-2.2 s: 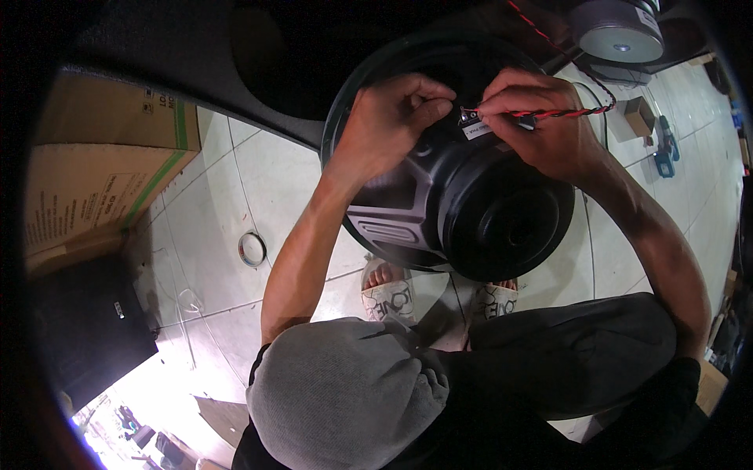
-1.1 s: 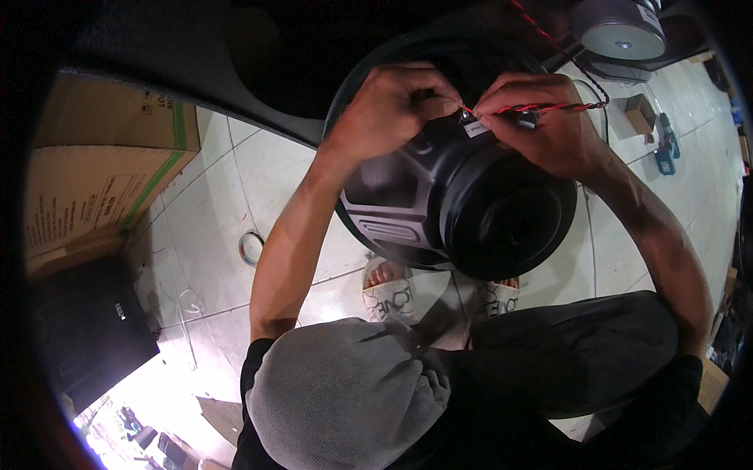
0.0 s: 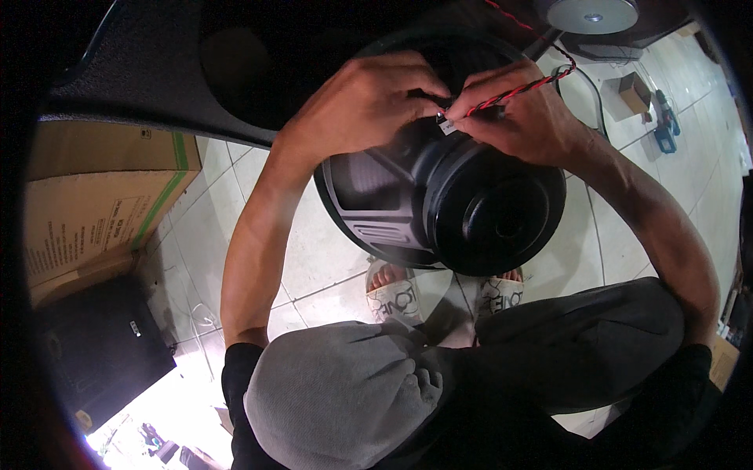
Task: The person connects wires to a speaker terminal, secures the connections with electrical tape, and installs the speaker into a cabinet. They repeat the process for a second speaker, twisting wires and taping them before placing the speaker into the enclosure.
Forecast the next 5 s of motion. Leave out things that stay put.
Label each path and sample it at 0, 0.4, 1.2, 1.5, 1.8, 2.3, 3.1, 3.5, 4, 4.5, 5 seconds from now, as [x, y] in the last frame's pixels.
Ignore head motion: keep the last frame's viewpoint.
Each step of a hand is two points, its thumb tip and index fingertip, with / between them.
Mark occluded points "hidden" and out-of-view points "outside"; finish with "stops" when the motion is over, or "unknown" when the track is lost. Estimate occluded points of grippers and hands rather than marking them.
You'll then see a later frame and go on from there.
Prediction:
red and black twisted wire: [524, 89] [522, 86] [524, 90] [523, 89] [524, 90] [526, 89] [543, 129] [542, 144] [527, 105] [460, 109] [460, 112]
left hand: [432, 108]/[441, 98] [433, 98]/[432, 96] [434, 110]/[440, 100] [430, 104]/[430, 102] [424, 101]/[421, 105] [435, 106]/[442, 104] [446, 106]/[461, 96] [470, 93]/[490, 83] [465, 66]/[466, 42] [453, 78]/[453, 69] [451, 81]/[449, 67]
right hand: [461, 122]/[459, 117] [462, 122]/[458, 118] [460, 125]/[459, 121] [464, 124]/[461, 121] [463, 124]/[459, 121] [462, 125]/[459, 120] [491, 120]/[473, 121] [485, 136]/[477, 134] [496, 116]/[495, 102] [467, 105]/[474, 88] [466, 99]/[465, 82]

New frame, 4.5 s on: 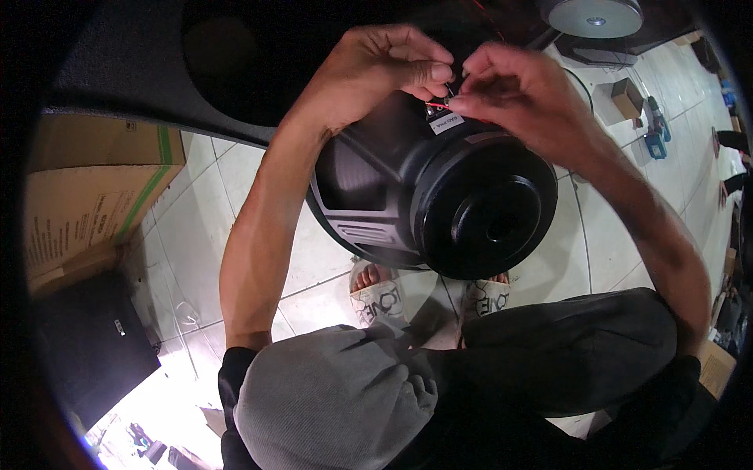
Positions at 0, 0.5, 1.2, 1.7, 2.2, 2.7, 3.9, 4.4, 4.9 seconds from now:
red and black twisted wire: [453, 105] [458, 108] [471, 114] [469, 118] [470, 119] [468, 119] [458, 122] [444, 122] [436, 124]
left hand: [447, 72]/[447, 63] [444, 75]/[443, 61] [430, 73]/[429, 53] [430, 72]/[428, 59] [437, 78]/[433, 68] [443, 93]/[449, 82] [433, 99]/[465, 84] [441, 92]/[435, 76] [426, 85]/[435, 71]
right hand: [461, 100]/[469, 84] [459, 94]/[459, 77] [477, 93]/[474, 79] [478, 105]/[475, 88] [474, 106]/[474, 89] [462, 104]/[466, 97] [459, 107]/[471, 96] [454, 112]/[487, 113] [452, 112]/[484, 114]

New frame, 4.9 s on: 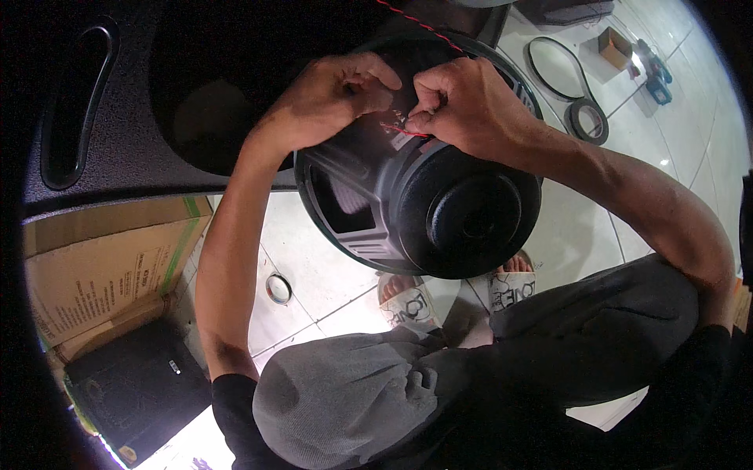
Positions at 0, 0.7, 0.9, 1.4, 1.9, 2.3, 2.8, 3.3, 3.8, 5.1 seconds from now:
red and black twisted wire: [416, 134] [416, 134] [411, 134] [407, 136] [451, 58] stops
black tape roll: [586, 121] [586, 121] [586, 121] [586, 121] [586, 121] [586, 121] [586, 121] [586, 121] [586, 121] [630, 78]
small open cardboard box: [614, 47] [614, 47] [614, 47] [614, 47] [614, 47] [614, 47] [614, 47] [614, 47] [614, 47] [630, 63]
red utility knife: hidden hidden hidden hidden hidden [635, 68] [635, 68] [635, 68] [635, 68] [626, 47]
left hand: [385, 106]/[392, 89] [395, 114]/[382, 115] [388, 106]/[376, 120] [376, 115]/[386, 109] [362, 83]/[368, 71] [522, 189]/[528, 167] [585, 273]/[590, 261] [573, 245]/[575, 236] [619, 294]/[604, 304] [620, 69]/[618, 59]
right hand: [416, 124]/[446, 117] [419, 116]/[426, 111] [414, 124]/[431, 118] [419, 121]/[422, 118] [450, 119]/[479, 103] unknown

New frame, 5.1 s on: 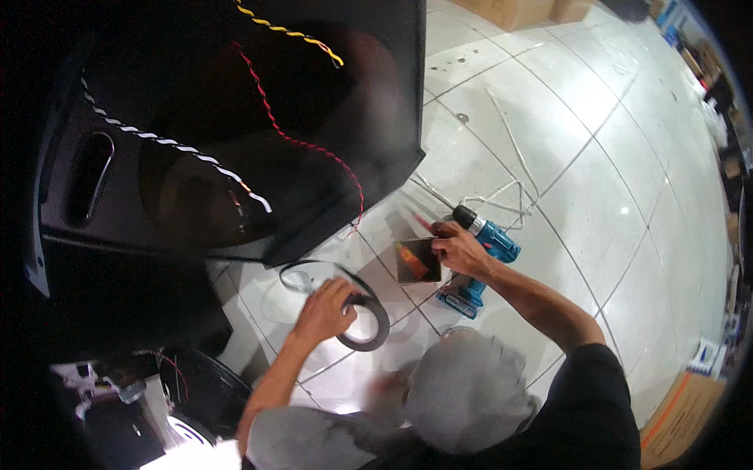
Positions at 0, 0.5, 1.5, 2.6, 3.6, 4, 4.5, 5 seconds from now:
black tape roll: [361, 322] [495, 200] [585, 166] [470, 243] [393, 263] [386, 279] [395, 267] [401, 281]
small open cardboard box: [418, 261] [517, 170] [528, 169] stops
red utility knife: [428, 226] [541, 167] hidden hidden hidden hidden hidden hidden
left hand: [351, 310]/[355, 293] [483, 181]/[495, 163] [386, 271]/[388, 266] [305, 308]/[298, 295] [342, 273]/[332, 249] [341, 273]/[333, 250] [345, 272]/[339, 251] [364, 279]/[356, 259]
right hand: [443, 255]/[437, 251] [531, 189]/[533, 175] [630, 153]/[602, 136] [455, 244]/[454, 220] [424, 213]/[409, 199] [396, 235]/[390, 206] [417, 215]/[405, 191] [396, 244]/[397, 217]

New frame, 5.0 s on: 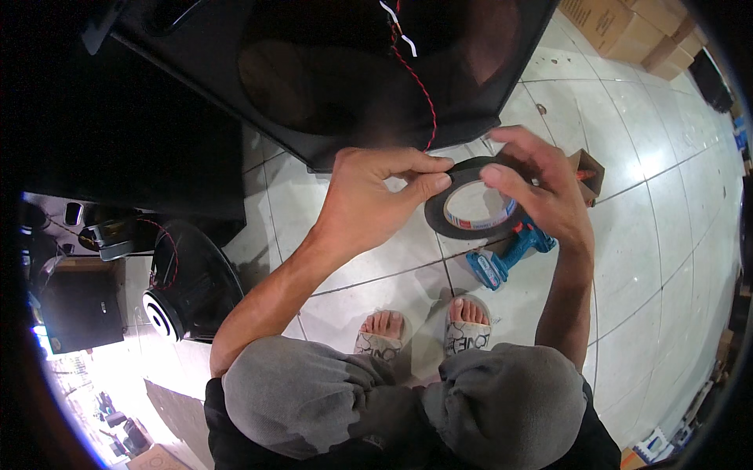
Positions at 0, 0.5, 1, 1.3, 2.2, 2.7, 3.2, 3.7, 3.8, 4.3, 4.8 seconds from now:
black tape roll: [476, 199] [479, 180] [471, 186] [489, 159] [483, 190] [482, 174] [465, 211] [497, 188] [503, 182] [531, 144] [531, 144]
left hand: [443, 183]/[440, 164] [429, 178]/[422, 171] [426, 178]/[420, 171] [437, 185]/[430, 182] [417, 172]/[413, 158] [432, 178]/[426, 175] [435, 197]/[423, 191] [460, 178]/[453, 174] [463, 182]/[455, 179] [344, 245]/[397, 144] unknown
right hand: [487, 161]/[488, 143] [525, 131]/[505, 146] [517, 135]/[493, 145] [552, 153]/[521, 155] [520, 162]/[504, 181] [529, 159]/[504, 180] [473, 181]/[474, 152] [529, 156]/[523, 144] [532, 159]/[533, 143] [575, 134]/[587, 142] unknown

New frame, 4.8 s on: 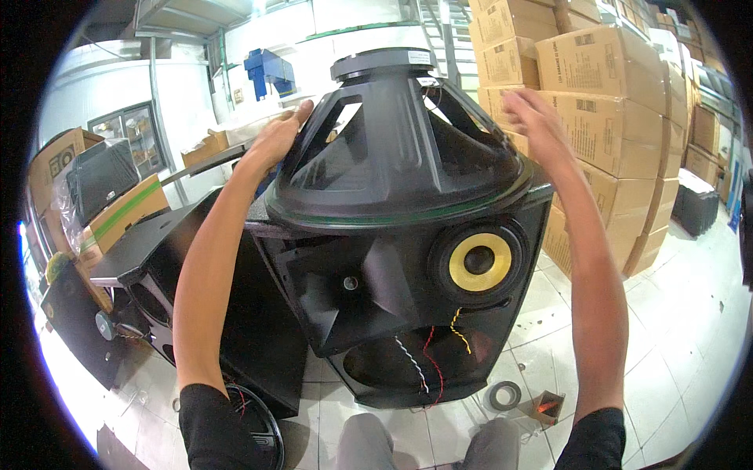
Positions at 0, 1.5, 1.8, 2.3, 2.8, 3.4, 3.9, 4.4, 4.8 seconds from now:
large black woofer speaker: [394, 147] [501, 409] [508, 421] [479, 426] [426, 435] [410, 424] [416, 433] [434, 437] [428, 431]
left hand: [307, 101]/[305, 123] [437, 405]/[451, 358] outside/[444, 465] outside [389, 445]/[376, 445] [378, 409]/[359, 409] [367, 434]/[352, 436] outside outside
right hand: [511, 91]/[508, 102] [682, 316]/[670, 310] [636, 411]/[626, 409] [543, 469]/outside [482, 461]/outside [464, 438]/[455, 455] [477, 434]/[476, 454] [461, 420]/[481, 427] [414, 408]/[437, 409]

